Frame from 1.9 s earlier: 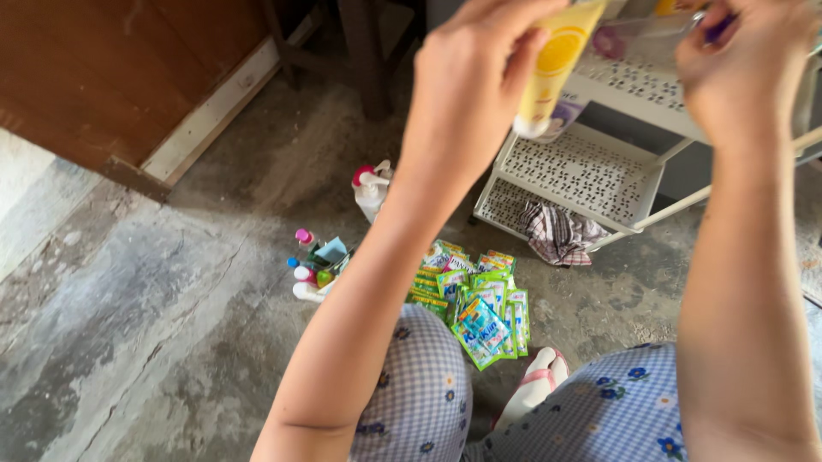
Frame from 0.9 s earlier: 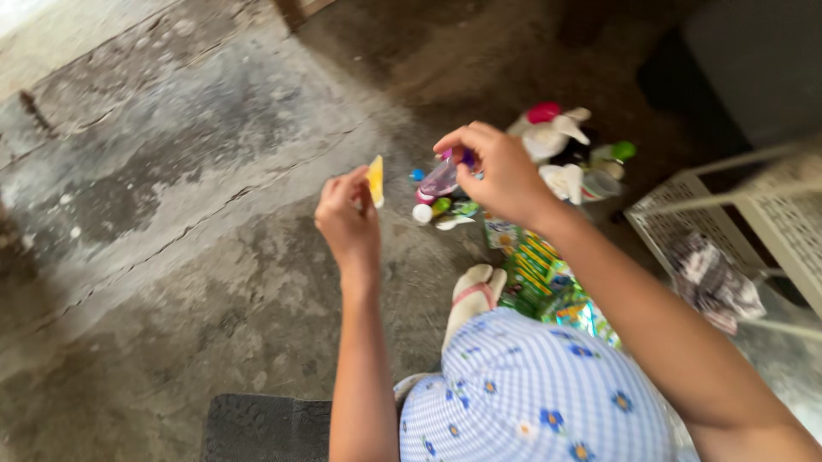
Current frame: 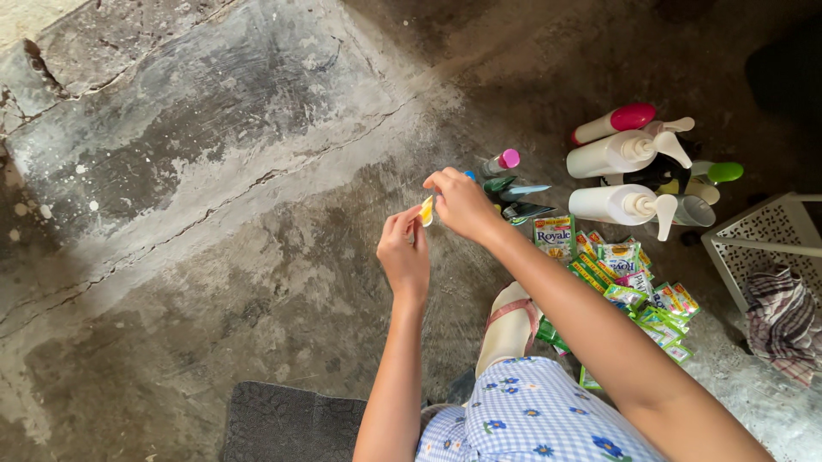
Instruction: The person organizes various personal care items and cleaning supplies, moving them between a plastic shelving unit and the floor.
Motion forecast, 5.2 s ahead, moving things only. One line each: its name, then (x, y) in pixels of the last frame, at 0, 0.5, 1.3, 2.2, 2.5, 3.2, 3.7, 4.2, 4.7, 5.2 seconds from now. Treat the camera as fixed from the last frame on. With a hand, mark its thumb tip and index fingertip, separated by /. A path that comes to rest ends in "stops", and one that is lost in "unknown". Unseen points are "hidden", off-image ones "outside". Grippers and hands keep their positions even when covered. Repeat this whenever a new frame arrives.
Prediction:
left hand: (417, 220)/(416, 207) (431, 221)/(432, 210) outside unknown
right hand: (440, 195)/(429, 185) (490, 201)/(482, 189) outside unknown

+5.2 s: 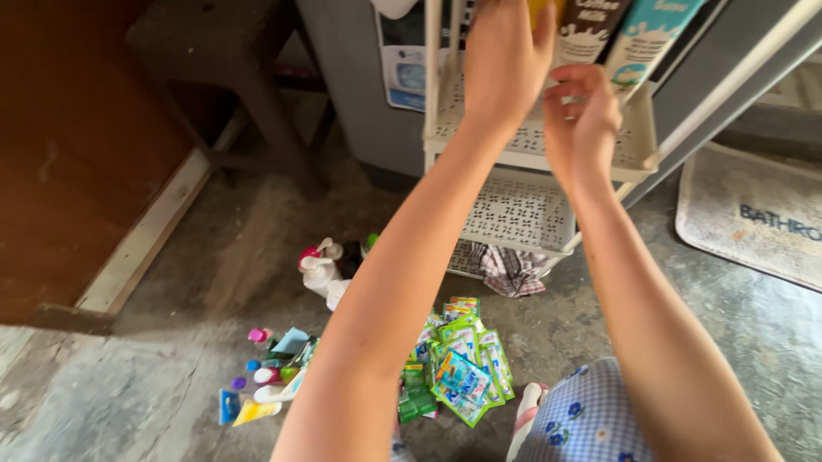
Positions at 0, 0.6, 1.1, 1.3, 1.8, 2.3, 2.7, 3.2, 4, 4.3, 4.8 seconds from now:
bright yellow-orange tube: (545, 15) (564, 14) (340, 182) (272, 273) (219, 423) (252, 413) (256, 408) stops
brown and white coffee milk tube: (588, 28) (588, 28) (588, 28) (588, 28) (588, 28) (588, 28) (588, 28) (588, 28) (588, 28) (588, 28) (568, 28)
left hand: (547, 6)/outside (538, 11)/outside (331, 182)/(327, 149) (272, 282)/(264, 263) (210, 424)/(205, 415) (245, 421)/(241, 412) (250, 415)/(247, 406) (264, 368)/(255, 362) (526, 145)/(504, 90) (521, 162)/(506, 111) (512, 176)/(500, 130)
right hand: (556, 100)/(559, 77) (552, 79)/(581, 38) (375, 199)/(377, 172) (309, 279)/(303, 258) (262, 352)/(248, 328) (267, 359)/(255, 340) (272, 351)/(262, 333) (302, 299)/(293, 278) (560, 97)/(571, 74) (573, 91)/(603, 52) (535, 63)/(584, 39)

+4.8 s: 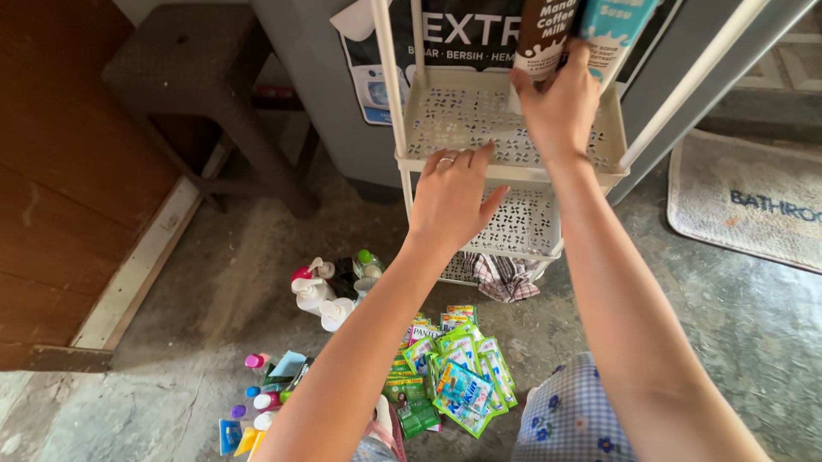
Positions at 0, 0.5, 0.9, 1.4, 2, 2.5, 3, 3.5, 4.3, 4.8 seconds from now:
brown and white coffee milk tube: (545, 38) (506, 112) (248, 307) (174, 414) (215, 358) (222, 358) (223, 371) stops
turquoise and white milk scrub tube: (613, 35) hidden hidden hidden hidden hidden hidden (607, 56) (544, 106) (211, 352)
left hand: (501, 190)/(486, 144) (493, 188)/(414, 99) (264, 302)/(248, 270) (170, 415)/(159, 393) (214, 358)/(209, 348) (229, 359)/(214, 342) (329, 289)/(316, 262) (503, 202)/(494, 137) (509, 205)/(407, 110) (249, 332)/(230, 305)
right hand: (515, 74)/(562, 47) (513, 141)/(536, 97) (333, 291)/(318, 227) (274, 352)/(247, 327) (283, 349)/(263, 329) (285, 347)/(269, 327) (332, 205)/(330, 205) (599, 47)/(692, 12) (511, 146)/(583, 85) (323, 334)/(294, 269)

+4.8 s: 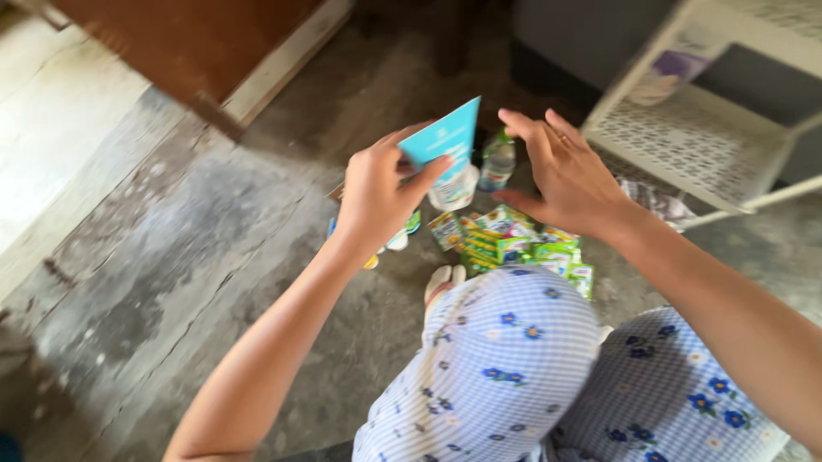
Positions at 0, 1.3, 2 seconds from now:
turquoise and white milk scrub tube: (447, 154) (322, 201) (330, 202)
left hand: (447, 158)/(434, 122) (326, 205)/(317, 200) (466, 174)/(461, 142)
right hand: (497, 197)/(507, 112) (428, 194)/(415, 152) (590, 135)/(611, 110)

